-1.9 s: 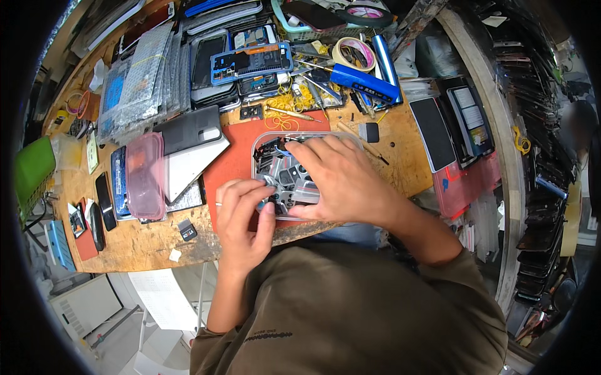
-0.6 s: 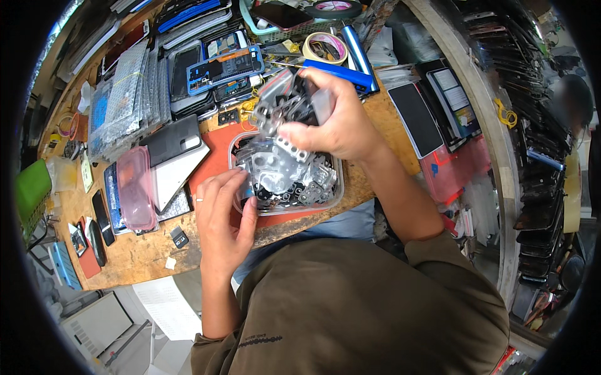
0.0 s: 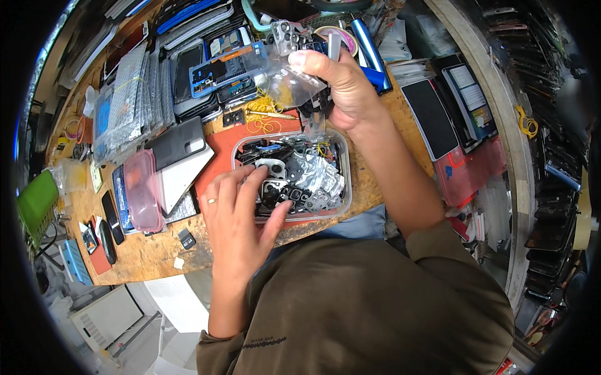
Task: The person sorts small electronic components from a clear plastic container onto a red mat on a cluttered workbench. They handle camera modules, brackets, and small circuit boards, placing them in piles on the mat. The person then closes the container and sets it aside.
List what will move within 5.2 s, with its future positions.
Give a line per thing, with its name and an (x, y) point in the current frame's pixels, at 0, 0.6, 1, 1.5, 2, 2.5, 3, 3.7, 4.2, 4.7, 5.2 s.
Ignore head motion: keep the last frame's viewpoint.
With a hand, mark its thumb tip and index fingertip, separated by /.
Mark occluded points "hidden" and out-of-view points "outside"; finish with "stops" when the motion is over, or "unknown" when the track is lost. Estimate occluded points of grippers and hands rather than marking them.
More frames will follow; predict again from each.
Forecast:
clear plastic container: (292, 176) (292, 176) (292, 176) (292, 176) (292, 176) (292, 176) (292, 176) (292, 176) (292, 176) (292, 176) (305, 179)
bunch of bagged camera lens covers: (300, 70) (324, 63) (325, 62) (326, 62) (326, 59) (315, 60) (289, 91) (295, 107) (310, 111) stops
left hand: (275, 202)/(260, 178) (304, 196)/(310, 174) (282, 190)/(288, 176) (280, 211)/(278, 196) (266, 215)/(278, 207) (257, 217)/(263, 206) (302, 189)/(305, 177) (274, 183)/(274, 173) (236, 184)/(236, 185) (242, 116)/(240, 117) (251, 223)/(234, 146)
right hand: (293, 61)/(284, 47) (314, 53)/(306, 37) (313, 50)/(309, 37) (313, 49)/(310, 33) (316, 49)/(314, 35) (298, 58)/(298, 43) (283, 112)/(288, 75) (277, 130)/(288, 107) (298, 66)/(298, 86) (333, 213)/(325, 133) (332, 218)/(334, 124)

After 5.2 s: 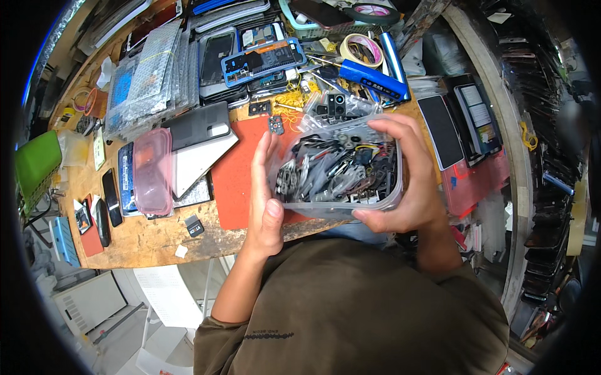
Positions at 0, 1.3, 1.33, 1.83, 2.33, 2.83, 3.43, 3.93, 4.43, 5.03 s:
clear plastic container: (336, 171) (406, 161) (403, 161) (393, 144) (401, 151) (412, 157) (375, 181) (302, 202) (263, 209) (258, 203)
small clear zip bag of parts: hidden hidden hidden hidden hidden hidden (340, 177) (340, 177) (244, 219) (275, 172)
left hand: (282, 207)/(259, 135) (285, 192)/(264, 136) (282, 194)/(261, 137) (324, 197)/(284, 144) (329, 204)/(298, 145) (336, 208)/(300, 147) (317, 189)/(276, 129) (243, 249)/(204, 172) (212, 257)/(201, 203) (211, 249)/(206, 193)
right hand: (357, 210)/(371, 121) (408, 199)/(423, 114) (407, 199)/(422, 114) (399, 185)/(400, 92) (408, 196)/(415, 103) (416, 206)/(439, 114) (422, 221)/(451, 166) (313, 252)/(367, 202) (262, 221)/(232, 206) (280, 182)/(233, 174)

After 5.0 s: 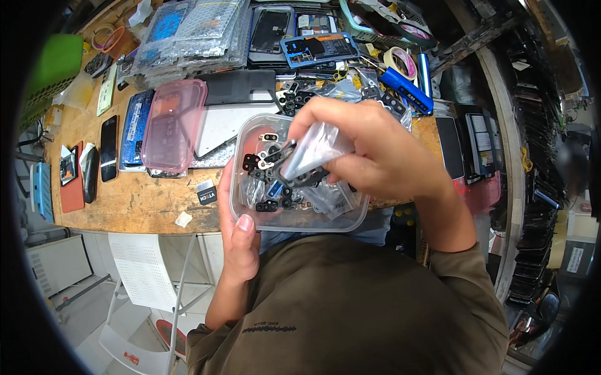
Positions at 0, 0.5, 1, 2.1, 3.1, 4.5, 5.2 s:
clear plastic container: (299, 174) (302, 174) (300, 174) (317, 161) (366, 144) (329, 249) (353, 248)
small clear zip bag of parts: (315, 150) (297, 129) (286, 171) stops
small clear plastic pouch: (331, 200) (331, 200) (331, 200) (447, 189) (429, 344) hidden hidden
small blue lens cover: hidden hidden hidden hidden hidden (366, 185) (346, 238)
left hand: (245, 214)/(232, 158) (250, 217)/(231, 157) (247, 216)/(228, 161) (247, 196)/(245, 140) (370, 152)/(365, 109) (294, 280)/(272, 221) (324, 266)/(322, 224)
right hand: (338, 154)/(297, 135) (317, 150)/(289, 119) (342, 176)/(334, 160) (453, 187)/(446, 188) (436, 342)/(433, 343) (375, 191)/(379, 177) (384, 182)/(385, 169)

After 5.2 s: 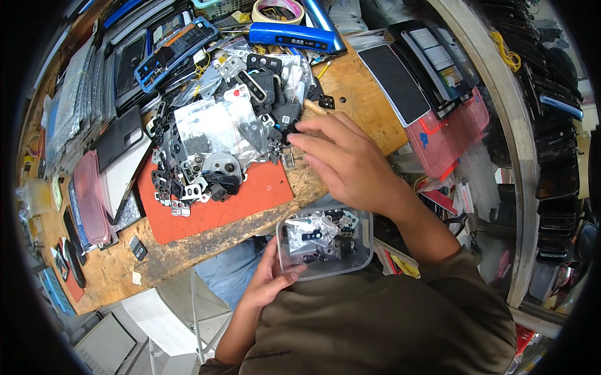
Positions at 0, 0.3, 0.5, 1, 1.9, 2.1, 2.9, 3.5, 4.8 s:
clear plastic container: (324, 244) (317, 232) (316, 230) (317, 232) (318, 237) (314, 237) (318, 238) (281, 252) (283, 245)
black camera bracket: (224, 183) (224, 183) (224, 183) (224, 183) (224, 183) (224, 183) (224, 183) (225, 199) hidden
round silver camera cover: (223, 168) (223, 168) (223, 168) (223, 168) (223, 168) (223, 168) (223, 168) (223, 168) (254, 187)
left hand: (295, 276)/(281, 229) (286, 258)/(274, 221) (287, 252)/(274, 218) (291, 259)/(275, 216) (285, 266)/(273, 221) (286, 266)/(274, 220) (284, 271)/(269, 223) (253, 288)/(240, 242) (247, 281)/(239, 236)
right hand: (306, 166)/(298, 149) (309, 175)/(297, 154) (294, 173)/(286, 153) (328, 173)/(318, 157) (311, 180)/(292, 165) (325, 205)/(312, 197) (325, 206)/(321, 194) (242, 205)/(240, 188) (278, 187)/(270, 177)

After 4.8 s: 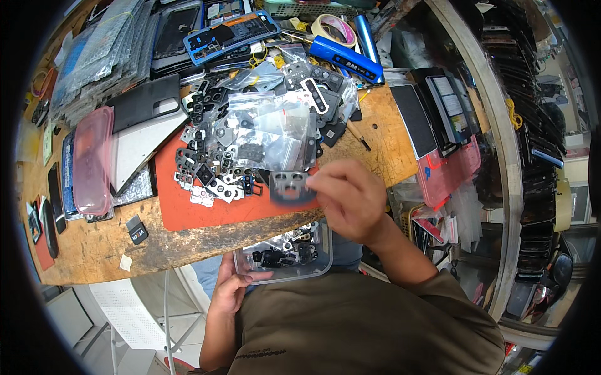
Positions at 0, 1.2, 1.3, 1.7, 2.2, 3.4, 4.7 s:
clear plastic container: (284, 251) (262, 248) (262, 247) (265, 245) (277, 253) (271, 262) (263, 263)
round silver camera cover: (291, 187) (415, 185) (449, 206) (450, 225) hidden hidden hidden
left hand: (245, 283)/(237, 236) (220, 271)/(221, 236) (214, 267)/(217, 234) (209, 260)/(220, 252) (239, 279)/(236, 237) (231, 288)/(229, 244) (222, 292)/(221, 249)
right hand: (312, 192)/(310, 181) (423, 201)/(417, 201) (451, 217)/(447, 217) (448, 233)/(452, 231) (301, 196)/(297, 178) (261, 219)/(238, 200) (283, 208)/(251, 199)

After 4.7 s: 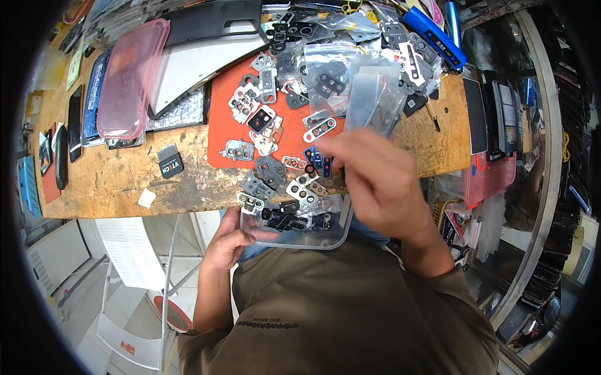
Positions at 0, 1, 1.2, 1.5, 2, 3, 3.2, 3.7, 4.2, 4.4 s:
clear plastic container: (296, 219) (280, 223) (289, 219) (289, 221) (277, 223) (296, 220) (292, 220) (296, 217) (297, 224) (299, 221)
red-striped zip bag with lens glass: (329, 80) (329, 80) (329, 80) (329, 80) (329, 80) (329, 80) (329, 80) (329, 80) (308, 133) (300, 146)
blue triple lens cover: (316, 159) (316, 159) (312, 158) (301, 183) hidden hidden hidden hidden hidden hidden
white camera bracket: hidden (242, 103) (242, 103) (242, 103) (242, 103) (242, 103) (231, 161) hidden hidden hidden
left hand: (246, 243)/(253, 197) (238, 245)/(243, 198) (246, 242)/(249, 195) (249, 243)/(254, 194) (248, 242)/(251, 193) (247, 243)/(252, 196) (245, 242)/(248, 196) (246, 240)/(253, 193) (257, 240)/(262, 193) (262, 239)/(267, 193)
right hand: (352, 165)/(325, 148) (306, 228)/(289, 201) (331, 187)/(320, 148) (316, 224)/(296, 192) (273, 208)/(257, 173) (271, 154)/(253, 118) (246, 167)/(234, 133) (336, 181)/(315, 157) (308, 196)/(303, 179) (317, 220)/(308, 202)

